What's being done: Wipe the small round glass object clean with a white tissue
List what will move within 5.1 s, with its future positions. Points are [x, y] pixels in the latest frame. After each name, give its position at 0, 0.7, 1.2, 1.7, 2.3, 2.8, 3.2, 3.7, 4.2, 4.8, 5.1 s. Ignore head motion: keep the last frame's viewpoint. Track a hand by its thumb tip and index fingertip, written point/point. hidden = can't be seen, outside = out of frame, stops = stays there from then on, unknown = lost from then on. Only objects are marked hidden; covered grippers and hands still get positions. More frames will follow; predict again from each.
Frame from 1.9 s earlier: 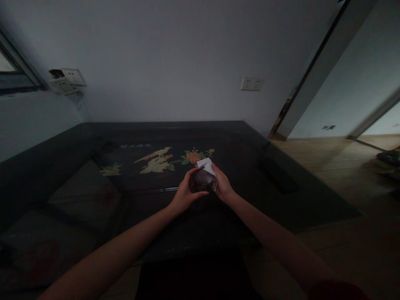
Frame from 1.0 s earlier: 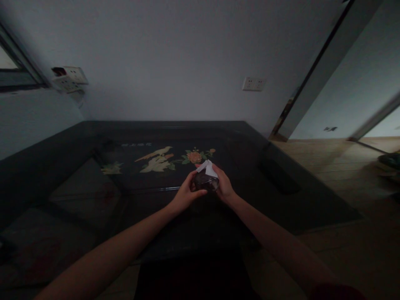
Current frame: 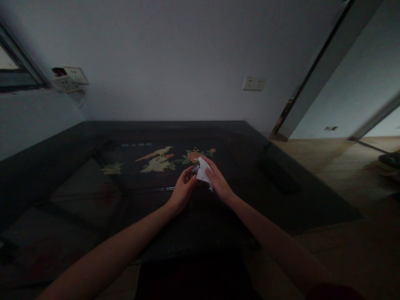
small round glass object: [194, 172] [196, 174] [196, 176] [201, 178] [198, 179] [201, 180] [198, 178] [200, 178] [199, 177] [197, 179] [200, 177]
white tissue: [204, 171] [206, 178] [208, 179] [211, 181] [205, 184] [211, 183] [206, 182] [210, 181] [209, 181] [202, 185] [210, 182]
left hand: [197, 175]/[195, 167] [200, 178]/[197, 169] [201, 178]/[198, 169] [206, 185]/[202, 171] [206, 185]/[203, 173] [205, 185]/[204, 174] [205, 183]/[202, 173] stops
right hand: [205, 168]/[201, 158] [207, 171]/[200, 161] [205, 172]/[201, 162] [213, 166]/[201, 169] [204, 174]/[195, 173] [210, 169]/[201, 171] [207, 170]/[199, 173] [210, 168]/[201, 169] [210, 167]/[199, 167] [203, 177]/[194, 172] [209, 166]/[199, 167]

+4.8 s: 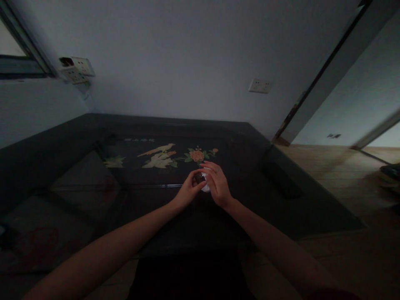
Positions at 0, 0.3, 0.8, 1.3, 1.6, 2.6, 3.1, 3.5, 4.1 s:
small round glass object: [200, 178] [203, 176] [202, 176] [207, 175] [204, 175] [201, 177] [207, 175] [207, 175] [205, 170]
white tissue: [206, 184] [213, 181] [210, 184] [215, 183] [214, 182] [207, 185] [214, 187] [212, 189] [210, 183]
left hand: [207, 182]/[204, 172] [208, 182]/[204, 171] [209, 183]/[204, 172] [209, 183]/[204, 170] [209, 183]/[204, 171] [208, 182]/[203, 172] [210, 185]/[205, 167] [206, 182]/[201, 165] [199, 172]/[195, 169]
right hand: [208, 176]/[198, 171] [214, 166]/[203, 166] [212, 172]/[201, 167] [216, 163]/[204, 165] [215, 167]/[205, 164] [208, 174]/[198, 169] [214, 162]/[205, 167] [214, 164]/[205, 168] [213, 166]/[211, 161]

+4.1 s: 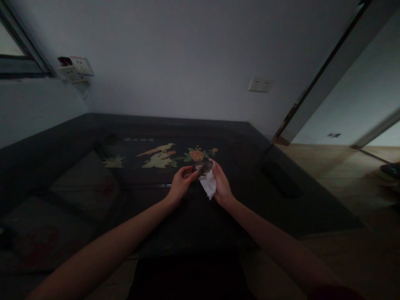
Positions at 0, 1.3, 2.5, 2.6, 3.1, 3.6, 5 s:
small round glass object: [204, 169] [198, 170] [199, 175] [198, 175] [196, 174] [204, 175] [195, 174]
white tissue: [209, 182] [215, 173] [209, 181] [208, 181] [204, 178] [212, 175] [201, 181]
left hand: [199, 171]/[194, 168] [195, 168]/[196, 166] [205, 178]/[204, 169] [206, 178]/[204, 170] [202, 174]/[202, 172] [207, 180]/[204, 168] [202, 174]/[202, 170]
right hand: [212, 166]/[210, 160] [220, 161]/[216, 154] [212, 167]/[198, 165] [209, 167]/[200, 163] [205, 173]/[201, 160] [215, 162]/[202, 162] [203, 173]/[196, 160]

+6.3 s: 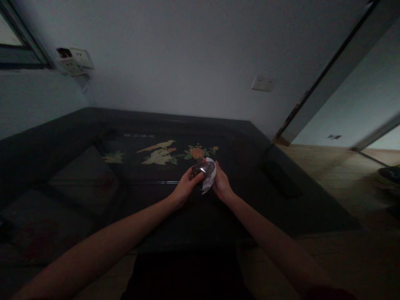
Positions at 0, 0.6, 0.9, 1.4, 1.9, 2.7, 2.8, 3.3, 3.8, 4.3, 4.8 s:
white tissue: [209, 177] [204, 182] [212, 180] [202, 181] [212, 181] [215, 181] [213, 181] [216, 181] [207, 183] [215, 180] [208, 181]
left hand: [204, 173]/[204, 167] [203, 172]/[201, 163] [207, 177]/[205, 166] [203, 171]/[202, 168] [207, 177]/[205, 166] [211, 186]/[207, 167] [210, 185]/[205, 166] [211, 186]/[207, 168] [209, 183]/[204, 168] stops
right hand: [215, 160]/[204, 161] [207, 169]/[204, 156] [217, 159]/[204, 160] [202, 172]/[201, 158] [217, 161]/[204, 163] [217, 163]/[207, 164] [216, 165]/[208, 162] [214, 163]/[205, 164] [208, 170]/[201, 165] [217, 161]/[205, 163] [212, 166]/[208, 160]

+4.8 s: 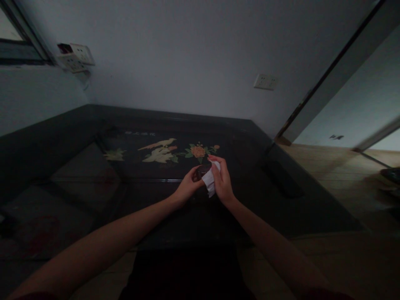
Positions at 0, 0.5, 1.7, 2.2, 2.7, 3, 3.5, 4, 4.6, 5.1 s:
small round glass object: [201, 172] [205, 173] [200, 172] [206, 176] [201, 173] [206, 176] [201, 172] [211, 171] [207, 167] [206, 167]
left hand: [210, 180]/[206, 167] [212, 180]/[208, 168] [209, 179]/[204, 167] [212, 183]/[207, 168] [211, 183]/[205, 169] [213, 185]/[208, 170] [210, 181]/[202, 168] [208, 175]/[211, 167] [201, 164]/[205, 166] [202, 166]/[203, 164]
right hand: [214, 165]/[210, 159] [220, 161]/[210, 163] [209, 170]/[201, 166] [216, 161]/[206, 164] [214, 164]/[204, 165] [217, 161]/[206, 165] [211, 166]/[202, 165] [218, 158]/[209, 161] [220, 162]/[217, 164] [221, 161]/[216, 161]

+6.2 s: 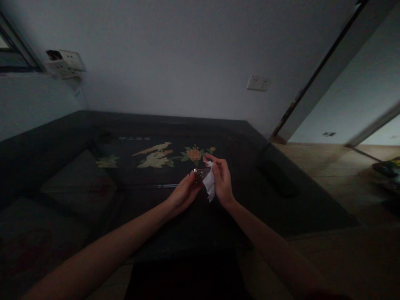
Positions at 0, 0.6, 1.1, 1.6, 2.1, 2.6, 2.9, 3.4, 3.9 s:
small round glass object: [201, 175] [198, 169] [191, 167] [194, 172] [204, 176] [194, 173] [203, 176] [194, 177] [201, 177]
white tissue: [209, 182] [205, 168] [204, 173] [202, 174] [209, 168] [201, 176] [209, 169] [201, 176] [209, 170]
left hand: [194, 170]/[203, 170] [198, 170]/[200, 168] [194, 171]/[190, 162] [203, 182]/[197, 165] [206, 186]/[203, 169] [203, 183]/[200, 167] [205, 182]/[203, 170] stops
right hand: [214, 164]/[212, 164] [210, 165]/[201, 157] [209, 166]/[203, 160] [207, 170]/[202, 161] [215, 161]/[201, 166] [206, 171]/[200, 165] [217, 162]/[203, 165] [207, 171]/[199, 165] [216, 164]/[204, 161]

